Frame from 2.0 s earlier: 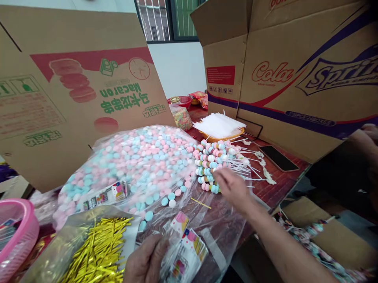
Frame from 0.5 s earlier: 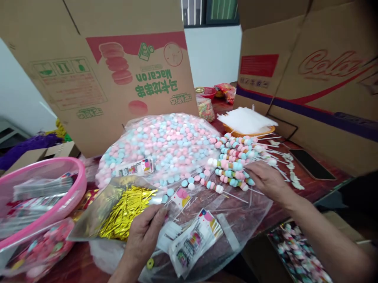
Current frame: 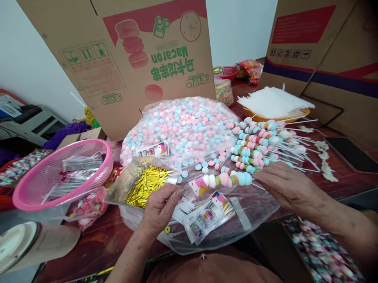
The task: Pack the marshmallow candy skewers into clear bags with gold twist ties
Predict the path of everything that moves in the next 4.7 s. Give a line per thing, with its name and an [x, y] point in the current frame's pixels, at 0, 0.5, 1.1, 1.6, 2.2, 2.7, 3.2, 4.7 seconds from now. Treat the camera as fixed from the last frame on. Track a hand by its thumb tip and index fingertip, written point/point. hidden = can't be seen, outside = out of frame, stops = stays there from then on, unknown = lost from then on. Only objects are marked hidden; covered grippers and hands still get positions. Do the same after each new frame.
marshmallow skewer with blue base candies: [227, 180] [223, 197] [199, 196] [177, 195] [173, 201] [172, 192] [183, 188] [154, 265]
clear printed candy bag: [190, 191] [202, 202] [192, 194] [176, 193] [172, 200] [171, 190] [182, 188] [153, 268]
left hand: [181, 192]/[184, 198] [213, 218]/[206, 196] [174, 191]/[167, 193] [177, 174]/[181, 185] [150, 168]/[162, 179] [168, 173]/[177, 187] [175, 201]/[172, 183] [182, 237]/[171, 254]
right hand: [263, 182]/[248, 180] [256, 196]/[244, 199] [223, 208]/[219, 213] [201, 218]/[202, 229] [194, 228]/[199, 242] [194, 217]/[194, 229] [211, 206]/[218, 219] [183, 227]/[170, 229]

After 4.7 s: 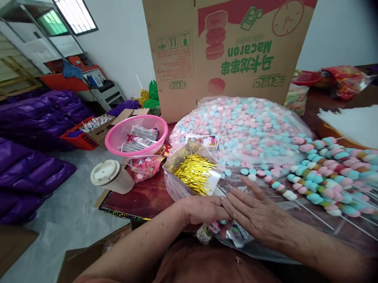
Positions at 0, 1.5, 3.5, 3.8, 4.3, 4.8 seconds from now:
marshmallow skewer with blue base candies: [207, 230] [208, 206] [258, 162] [252, 223] [333, 265] outside
clear printed candy bag: [206, 231] [208, 206] [258, 160] [253, 227] [334, 268] outside
gold twist tie: hidden [207, 190] hidden [248, 189] hidden hidden
left hand: [241, 220]/[229, 228] [216, 195]/[218, 195] [225, 180]/[234, 192] [254, 198]/[257, 202] [292, 241]/[292, 242] [258, 210]/[254, 205]
right hand: [238, 213]/[221, 209] [214, 193]/[221, 205] [259, 188]/[262, 199] [247, 199]/[250, 207] [324, 254]/[306, 248] outside

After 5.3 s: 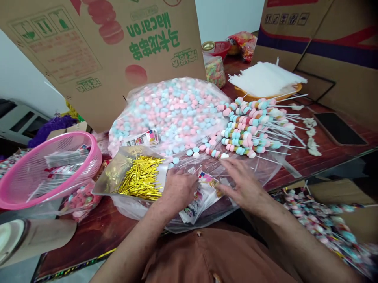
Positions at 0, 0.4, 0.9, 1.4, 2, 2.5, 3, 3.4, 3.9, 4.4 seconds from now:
marshmallow skewer with white base candy: [215, 153] [215, 153] [215, 153] [210, 149] [205, 144] [196, 149] [206, 149] [209, 171] [202, 189] [200, 197]
clear printed candy bag: [200, 187] [197, 186] [195, 184] [193, 185] [189, 185] [179, 180] [172, 184] [180, 187] [191, 194] [197, 197]
left hand: [196, 184]/[198, 187] [196, 190]/[195, 193] [191, 188]/[194, 188] [187, 192]/[191, 192] [183, 192]/[188, 192] [173, 184]/[181, 184] [163, 188]/[172, 187] [169, 191]/[178, 193] [189, 201]/[193, 188] [210, 223]/[206, 184]
right hand: [215, 186]/[213, 168] [203, 189]/[203, 191] [214, 172]/[216, 178] unknown

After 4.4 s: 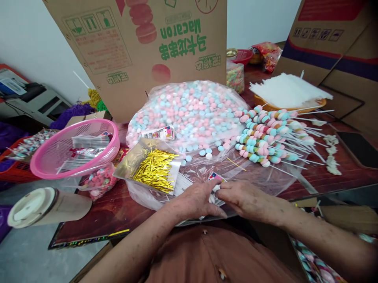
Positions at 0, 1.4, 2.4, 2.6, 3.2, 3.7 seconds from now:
marshmallow skewer with white base candy: [213, 193] [189, 204] [171, 229] [160, 227] [131, 217] [145, 212]
clear printed candy bag: [210, 193] [189, 204] [174, 228] [163, 226] [134, 217] [148, 211]
gold twist tie: hidden hidden hidden hidden [155, 171] [150, 187]
left hand: [223, 218]/[220, 182] [201, 193]/[203, 196] [192, 205]/[189, 215] [187, 213]/[187, 216] [137, 197]/[142, 201] [152, 188]/[157, 191]
right hand: [224, 199]/[224, 203] [209, 183]/[209, 185] [192, 199]/[182, 199] [191, 202]/[193, 207] [159, 171]/[160, 175] [152, 188]/[159, 195]

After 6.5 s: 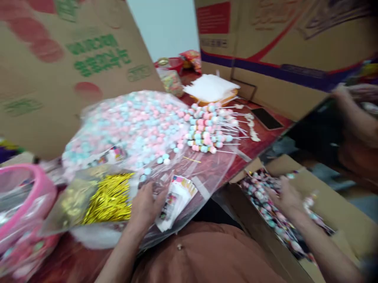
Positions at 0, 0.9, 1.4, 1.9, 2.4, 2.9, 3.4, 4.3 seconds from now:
marshmallow skewer with pink base candies: hidden [194, 147] [194, 147] [194, 150] [176, 179] [180, 168] [179, 188] [147, 197]
clear printed candy bag: hidden [159, 185] [159, 183] [143, 186] [147, 194] [148, 191] [158, 195] [125, 191]
left hand: [165, 189]/[157, 186] [161, 190]/[161, 195] [161, 193]/[162, 196] [135, 194]/[141, 190] [138, 198]/[143, 195] [136, 197]/[145, 194] [145, 193]/[151, 192] [104, 189]/[116, 182]
right hand: [266, 177]/[271, 170] [162, 186]/[163, 189] [166, 177]/[174, 187] [208, 148]/[204, 150] [209, 165]/[191, 171] [213, 162]/[195, 162] [205, 180]/[193, 186] [169, 201]/[173, 211]

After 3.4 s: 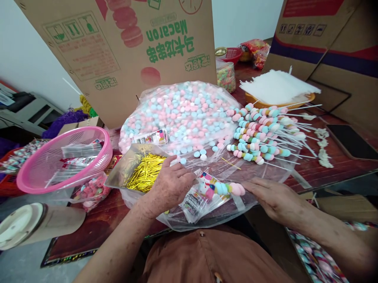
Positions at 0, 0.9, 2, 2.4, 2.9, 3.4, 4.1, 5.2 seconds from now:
marshmallow skewer with pink base candies: [224, 189] [193, 186] [180, 189] [178, 189] [187, 182] [186, 181] [184, 186] [182, 182]
clear printed candy bag: [203, 187] [176, 173] [160, 170] [161, 169] [168, 167] [166, 167] [165, 169] [164, 165]
left hand: [192, 181]/[195, 182] [164, 166]/[167, 162] [152, 157]/[156, 159] [152, 157]/[168, 162] [170, 162]/[179, 161] [166, 157]/[174, 162] [160, 150]/[173, 151] [168, 157]/[175, 161]
right hand: [257, 192]/[239, 192] [213, 198]/[212, 208] [204, 205]/[193, 203] [195, 204]/[201, 217] [205, 195]/[202, 201] [213, 192]/[203, 186] [201, 198]/[207, 210] [196, 194]/[202, 208]

